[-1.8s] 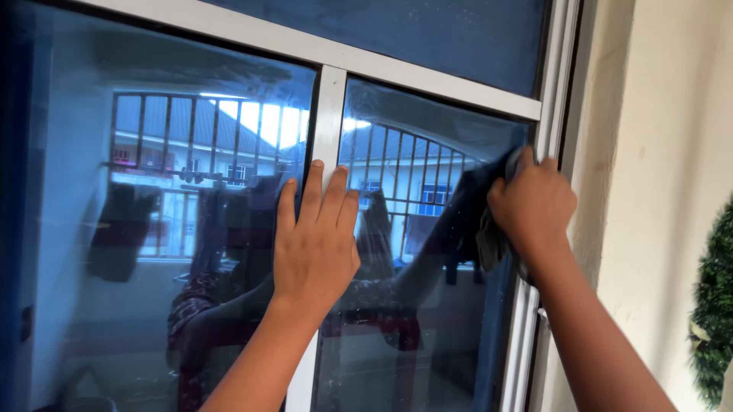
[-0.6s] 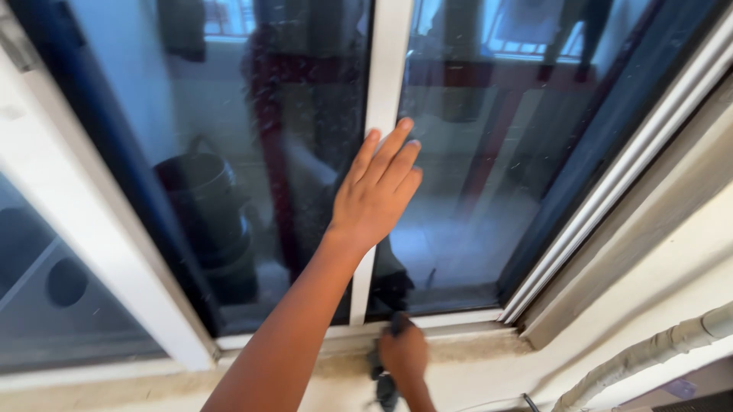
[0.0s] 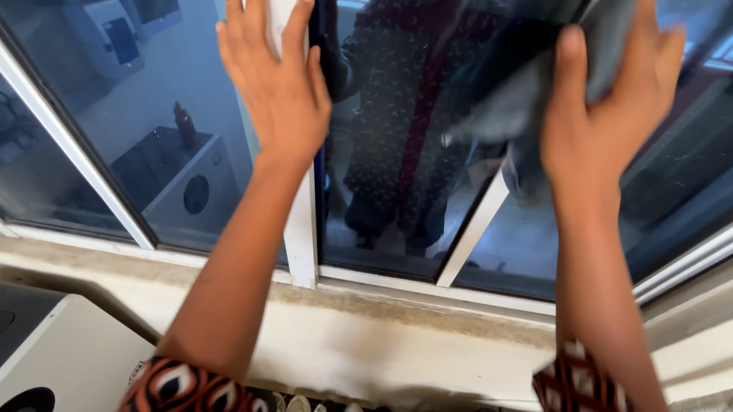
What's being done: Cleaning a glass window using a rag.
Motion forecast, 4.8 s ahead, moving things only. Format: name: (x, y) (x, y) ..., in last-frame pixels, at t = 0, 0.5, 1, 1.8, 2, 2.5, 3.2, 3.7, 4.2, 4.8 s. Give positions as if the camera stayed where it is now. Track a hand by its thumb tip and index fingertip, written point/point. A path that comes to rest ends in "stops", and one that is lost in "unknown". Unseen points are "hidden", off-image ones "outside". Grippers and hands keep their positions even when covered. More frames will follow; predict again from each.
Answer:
grey cloth rag: (550, 103) (434, 269) (400, 312) (309, 331) (324, 298) (304, 309) (331, 175) (343, 149) (480, 147) (627, 196)
white-framed sliding window panel with blue glass: (63, 132) (63, 132) (63, 132) (63, 132) (63, 132) (63, 132) outside outside (172, 41) (340, 62)
left hand: (309, 54)/(304, 6) (305, 52)/(299, 26) unknown
right hand: (572, 74)/(619, 23) (440, 242)/(459, 207) (402, 294)/(418, 276) (313, 297)/(318, 288) (318, 268)/(328, 272) (284, 263)/(297, 259) (245, 151)/(287, 143) (277, 178)/(269, 160) (397, 173)/(394, 164) (526, 219)/(516, 200)

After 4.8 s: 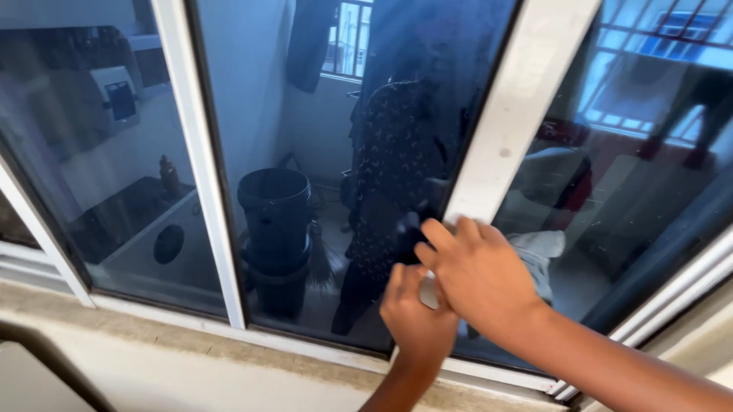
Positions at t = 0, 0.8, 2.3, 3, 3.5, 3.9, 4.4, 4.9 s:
grey cloth rag: (533, 261) outside outside (634, 132) outside outside outside (493, 32)
white-framed sliding window panel with blue glass: (200, 137) (429, 154) outside stops
left hand: (447, 273)/(430, 270) (639, 335)/(641, 320) outside outside outside outside unknown
right hand: (442, 281)/(431, 261) (658, 334)/(643, 304) outside outside unknown

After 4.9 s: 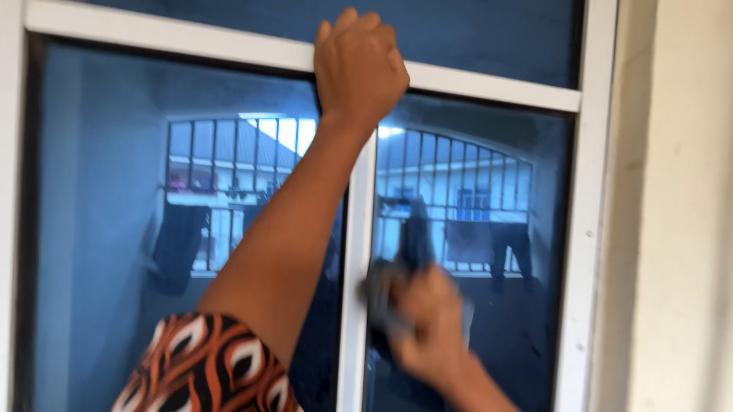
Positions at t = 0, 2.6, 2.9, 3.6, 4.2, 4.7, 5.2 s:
grey cloth rag: (395, 298) (501, 321) (524, 308) (492, 118) (574, 137) (577, 238) (580, 320)
right hand: (396, 315)/(395, 303) (504, 340)/(493, 312) (515, 278)/(524, 268) (478, 143)/(494, 114) (549, 156)/(567, 130) unknown

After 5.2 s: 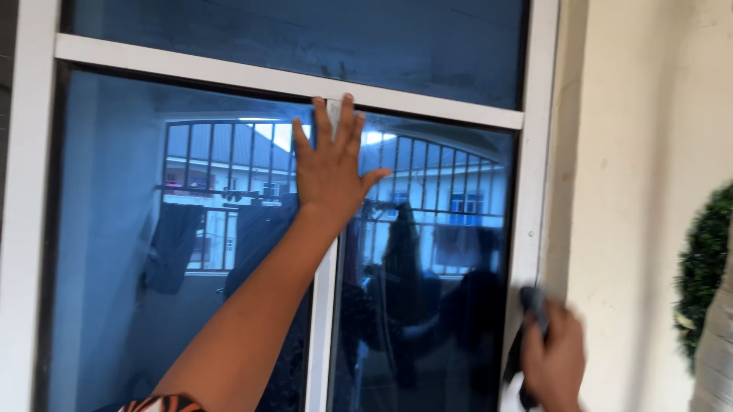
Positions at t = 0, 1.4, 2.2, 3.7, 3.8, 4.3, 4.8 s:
grey cloth rag: (530, 320) (535, 207) outside (375, 325) outside outside outside
left hand: (389, 171)/(360, 113) (508, 362)/(522, 372) (356, 215)/(358, 196) (299, 219)/(306, 201) (304, 224)/(317, 206) outside outside
right hand: (528, 323)/(537, 304) (522, 226)/(536, 203) outside (357, 343)/(360, 329) (365, 399)/(371, 391) outside outside

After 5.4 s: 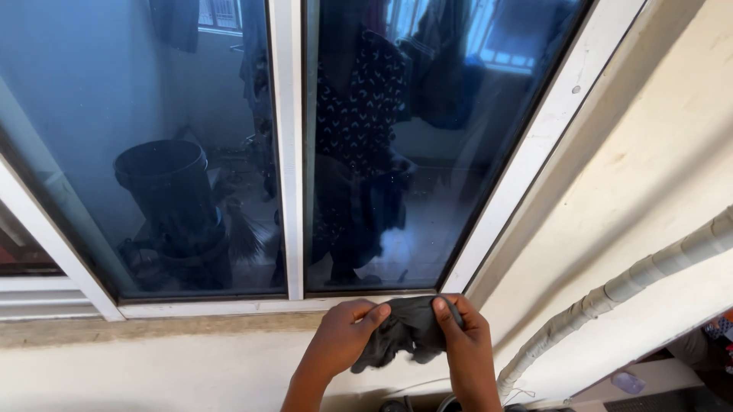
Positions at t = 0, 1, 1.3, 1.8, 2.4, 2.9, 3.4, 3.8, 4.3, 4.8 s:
grey cloth rag: (407, 330) (373, 334) (359, 316) (232, 78) outside outside outside outside outside outside
left hand: (389, 308)/(370, 332) (365, 298)/(374, 300) (345, 281)/(356, 281) outside unknown
right hand: (436, 302)/(424, 308) (381, 344)/(374, 314) (426, 295)/(424, 290) outside outside outside outside outside outside outside

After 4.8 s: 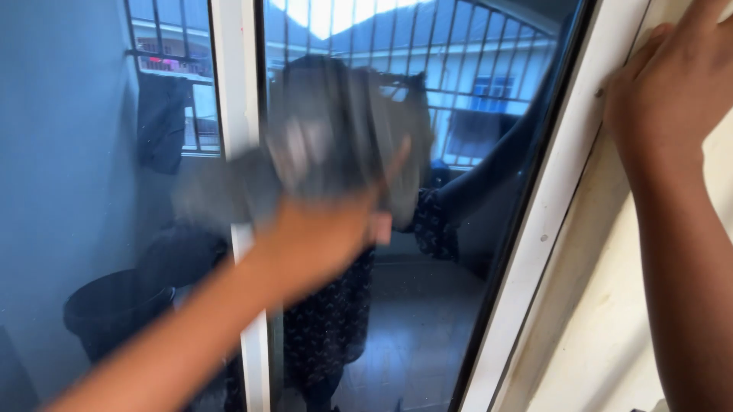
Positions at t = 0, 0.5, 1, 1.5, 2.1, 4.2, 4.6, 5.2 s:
grey cloth rag: (326, 154) (354, 253) (368, 149) (395, 168) (461, 78) outside (420, 260) outside
left hand: (383, 229)/(381, 174) (393, 294)/(381, 270) (429, 193)/(423, 142) (455, 216)/(427, 178) (349, 89)/(346, 45) unknown
right hand: (673, 60)/(693, 11) (637, 71)/(640, 24) (617, 86)/(633, 31) (497, 228)/(509, 198) (388, 56)/(469, 20) outside (417, 275)/(425, 251) outside

